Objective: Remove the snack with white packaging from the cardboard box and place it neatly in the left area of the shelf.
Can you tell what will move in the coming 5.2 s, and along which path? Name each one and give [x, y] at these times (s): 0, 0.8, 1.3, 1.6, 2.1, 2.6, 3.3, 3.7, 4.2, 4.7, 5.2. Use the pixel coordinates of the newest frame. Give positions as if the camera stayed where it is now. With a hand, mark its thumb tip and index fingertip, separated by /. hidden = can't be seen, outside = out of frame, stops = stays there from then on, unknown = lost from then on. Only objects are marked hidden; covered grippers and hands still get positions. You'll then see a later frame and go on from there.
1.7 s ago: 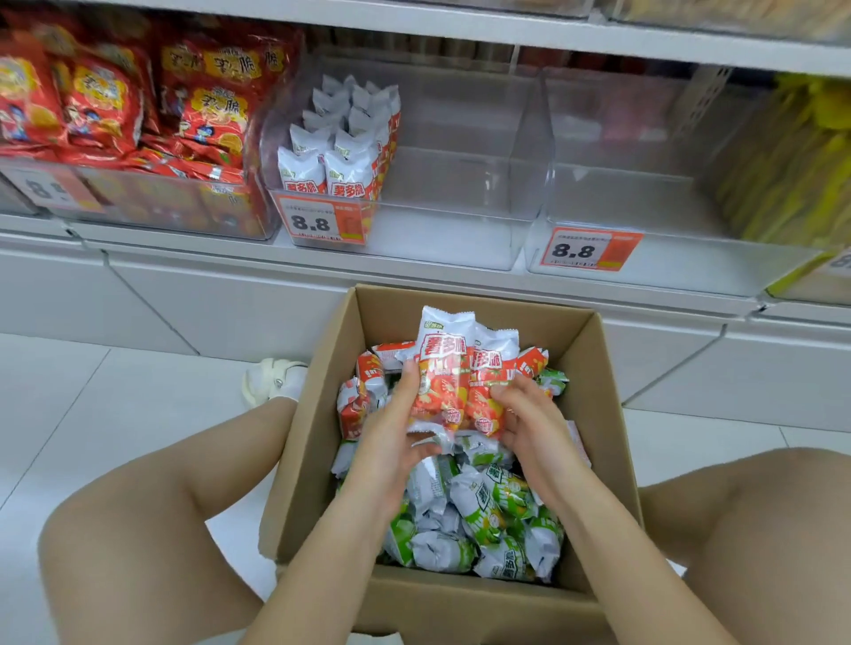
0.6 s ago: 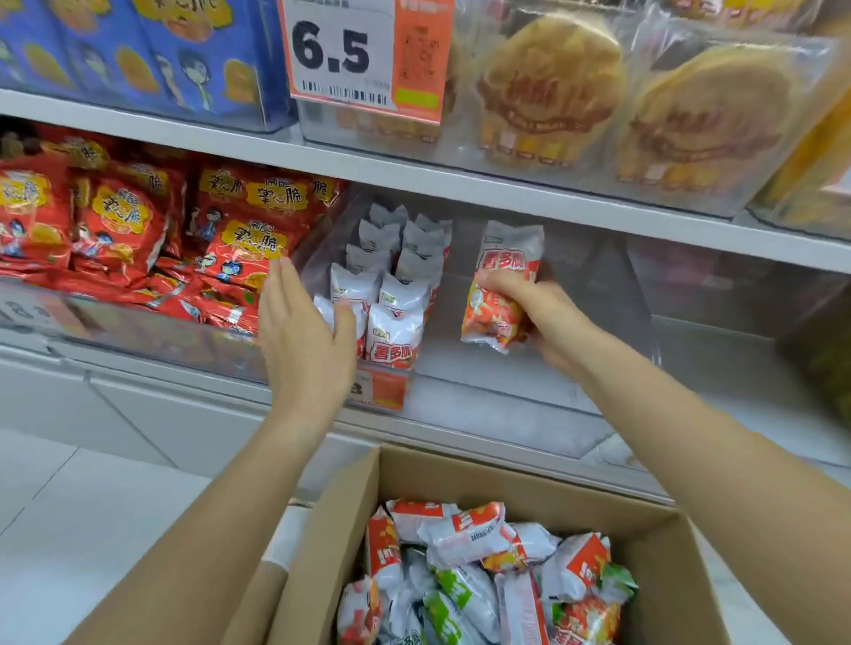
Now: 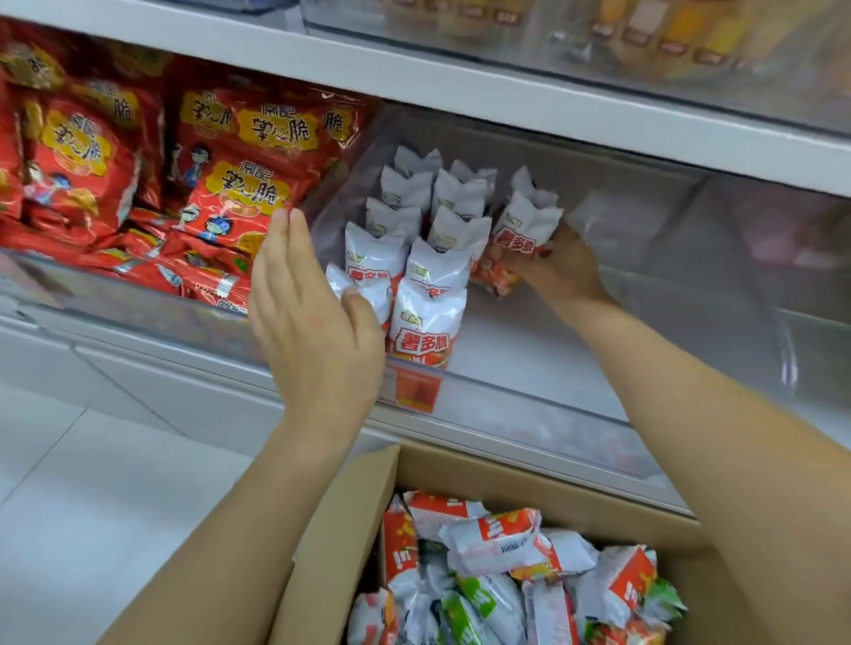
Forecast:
red and white snack packet: [374, 620] [374, 620] [374, 620] [374, 620] outside outside outside outside [570, 291] [491, 301] [493, 302]
red and white snack packet: [549, 614] [549, 614] [549, 614] [549, 614] [549, 609] outside outside [717, 585] [570, 355] [496, 239] [500, 238]
left hand: [340, 288]/[287, 210] [346, 283]/[286, 208] outside outside/[476, 644] outside/[411, 613] outside outside outside [350, 300]/[263, 226] [324, 297]/[262, 227] [323, 299]/[274, 229]
right hand: [489, 254]/[514, 226] [483, 250]/[541, 226] [620, 576]/[607, 590] outside outside/[538, 644] outside outside outside/[664, 535] [532, 275]/[579, 237] [465, 301]/[532, 212] [462, 309]/[497, 228]

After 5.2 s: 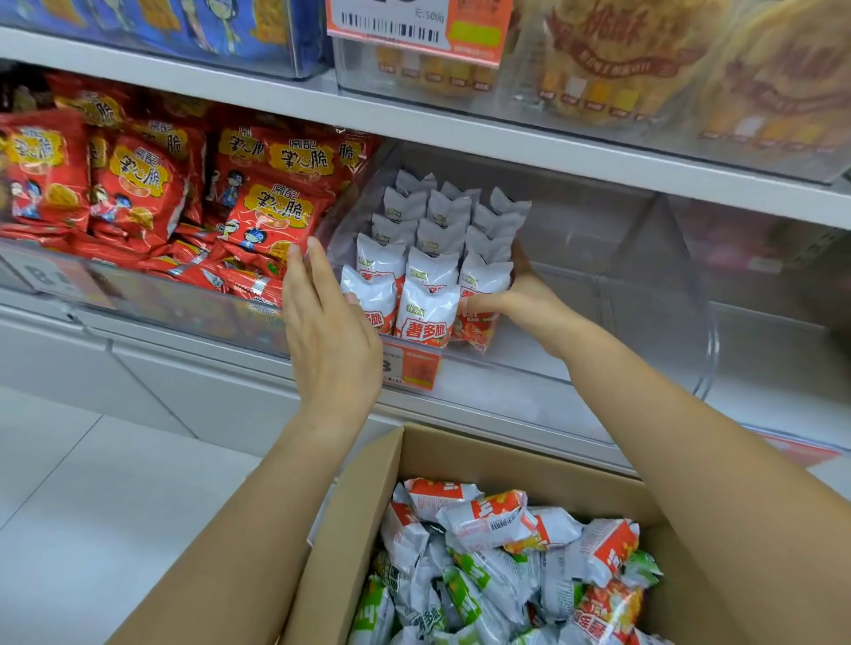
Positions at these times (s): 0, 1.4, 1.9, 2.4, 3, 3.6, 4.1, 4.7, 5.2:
red and white snack packet: [604, 549] [604, 549] [604, 549] [600, 553] [534, 596] [528, 620] outside outside [574, 621]
red and white snack packet: [605, 612] [605, 612] [605, 612] [605, 612] [605, 612] [605, 612] [609, 610] outside [616, 644]
left hand: [342, 294]/[303, 237] [373, 368]/[348, 308] outside outside/[517, 621] [499, 644]/[503, 614] [517, 642]/[485, 599] outside outside/[549, 636] outside/[592, 593]
right hand: [455, 304]/[484, 238] [624, 306]/[579, 306] outside/[618, 639] [586, 582]/[594, 509] outside/[556, 579] [535, 614]/[523, 621] outside/[571, 597] [544, 618]/[542, 596] outside/[557, 571]

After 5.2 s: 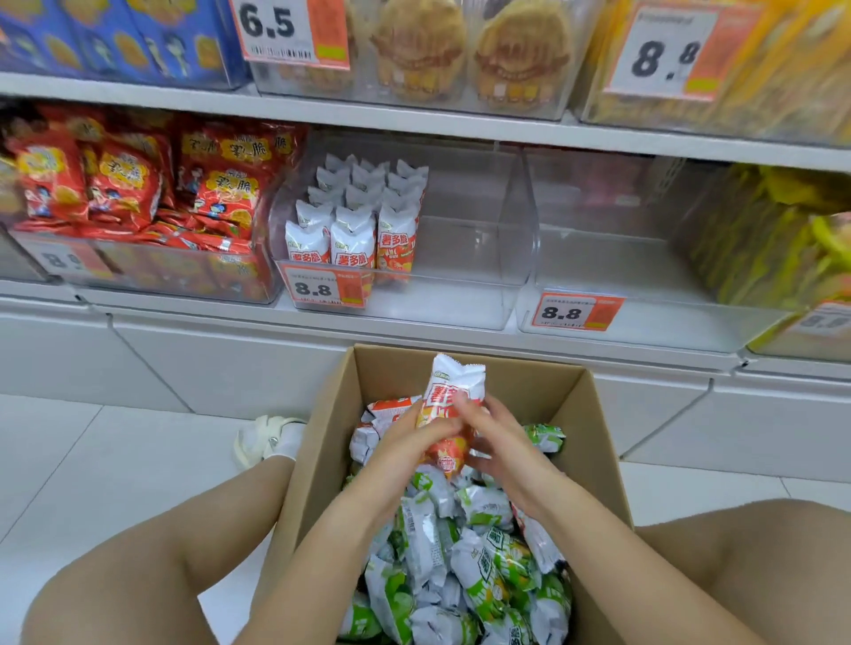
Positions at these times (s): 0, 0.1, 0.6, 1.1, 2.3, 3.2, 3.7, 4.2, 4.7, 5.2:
red and white snack packet: [449, 410] [457, 384] [441, 235] [392, 275] stops
red and white snack packet: [471, 412] hidden hidden hidden [450, 250] [438, 199] stops
red and white snack packet: [406, 430] [406, 430] [406, 430] [406, 430] [406, 430] [406, 430] [406, 430] [406, 430] [416, 452] [417, 431]
red and white snack packet: hidden hidden hidden hidden hidden hidden [494, 438] [515, 490] [529, 524] [502, 470]
left hand: [470, 417]/[464, 398] [474, 399]/[469, 365] [397, 282]/[382, 251] [333, 248]/[333, 225] [378, 246]/[394, 228] [395, 257]/[390, 237] [395, 252]/[385, 220] [395, 454]/[393, 423] [420, 464]/[410, 429] [420, 418]/[411, 414]
right hand: [451, 401]/[446, 394] [440, 385]/[440, 364] [416, 232]/[465, 182] [370, 262]/[379, 230] [435, 249]/[457, 240] [441, 208]/[452, 203] [434, 228]/[427, 221] [506, 477]/[512, 465] [535, 514]/[546, 461] [511, 457]/[497, 455]

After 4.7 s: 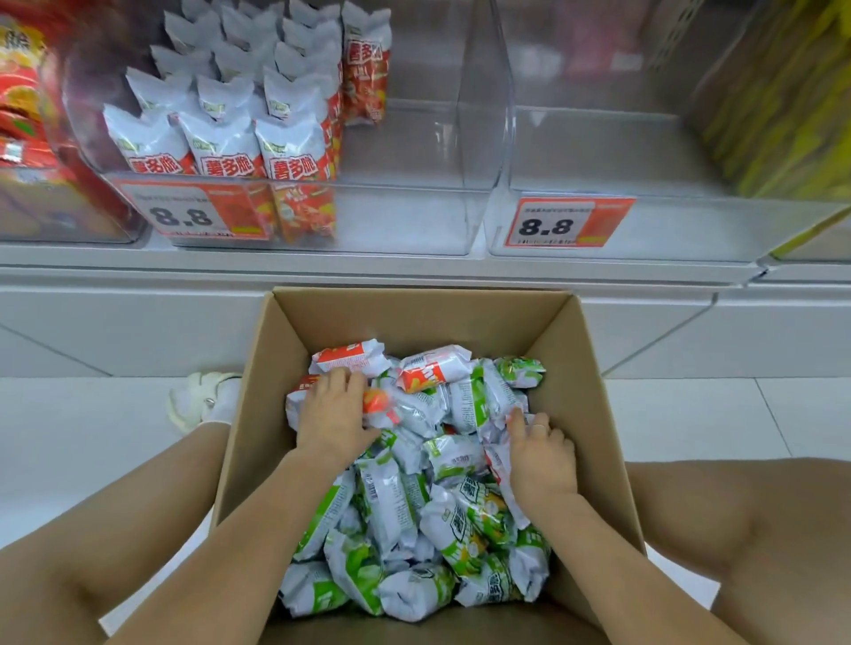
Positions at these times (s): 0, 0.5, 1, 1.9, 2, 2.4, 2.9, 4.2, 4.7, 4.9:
red and white snack packet: [372, 406] [361, 397] [407, 353] [350, 398] [348, 399] [395, 391] [400, 303] [360, 139] [361, 143] [369, 105]
red and white snack packet: [507, 472] [473, 433] [452, 448] [479, 421] [470, 421] [476, 413] [447, 306] [348, 48] [353, 56] [356, 38]
left hand: [378, 420]/[363, 380] [360, 385]/[351, 376] [426, 388]/[413, 427] [369, 389]/[326, 381] [363, 390]/[328, 382] [398, 396]/[389, 383] [375, 290]/[423, 280] [270, 146]/[238, 112] stops
right hand: [513, 459]/[524, 401] [484, 415]/[466, 410] [436, 435]/[444, 375] [465, 419]/[484, 400] [459, 424]/[488, 393] [469, 400]/[482, 377] [425, 293]/[394, 272] [337, 116]/[336, 92] [337, 153]/[354, 106] [347, 117]/[406, 45]

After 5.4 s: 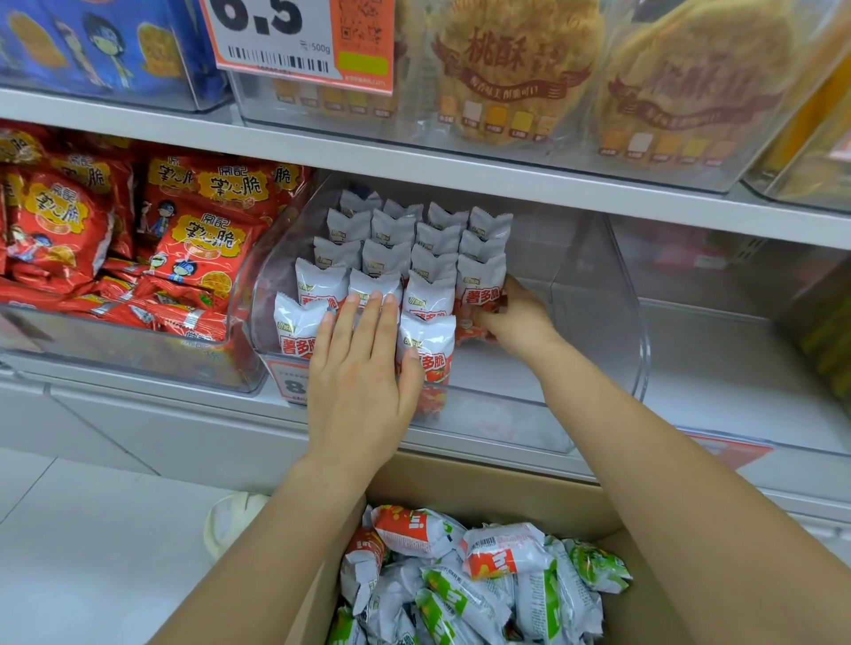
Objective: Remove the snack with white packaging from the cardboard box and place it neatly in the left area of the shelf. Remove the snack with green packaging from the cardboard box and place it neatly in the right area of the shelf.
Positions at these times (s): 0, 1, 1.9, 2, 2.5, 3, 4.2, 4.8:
green and white snack packet: hidden outside outside outside outside outside [729, 334] [627, 311]
green and white snack packet: hidden outside outside outside outside outside hidden [642, 259]
left hand: [405, 343]/[383, 301] outside outside outside outside outside [666, 363]/[619, 387] [639, 366]/[613, 364]
right hand: [464, 306]/[473, 281] outside outside/[488, 642] outside outside outside [709, 328]/[701, 298] [605, 311]/[605, 300]

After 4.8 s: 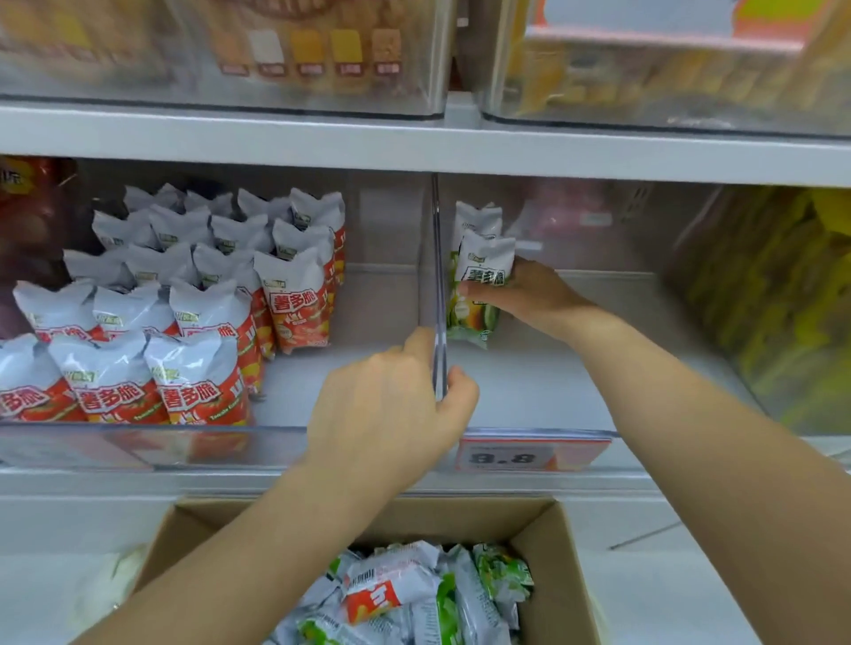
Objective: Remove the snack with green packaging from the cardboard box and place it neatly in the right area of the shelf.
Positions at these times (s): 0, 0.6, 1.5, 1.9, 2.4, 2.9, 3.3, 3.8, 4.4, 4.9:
green and white snack packet: [480, 286] [469, 265] [471, 280] stops
green and white snack packet: hidden hidden outside outside outside outside outside outside outside [718, 416]
green and white snack packet: outside outside outside outside outside outside outside outside outside [602, 405]
left hand: [456, 357]/[428, 359] [457, 358]/[428, 361] [443, 433]/[418, 365] outside outside outside outside outside outside [720, 608]/[647, 370]
right hand: [455, 289]/[461, 276] [456, 277]/[483, 243] [575, 437]/[558, 417] outside outside outside outside outside outside [599, 490]/[575, 357]

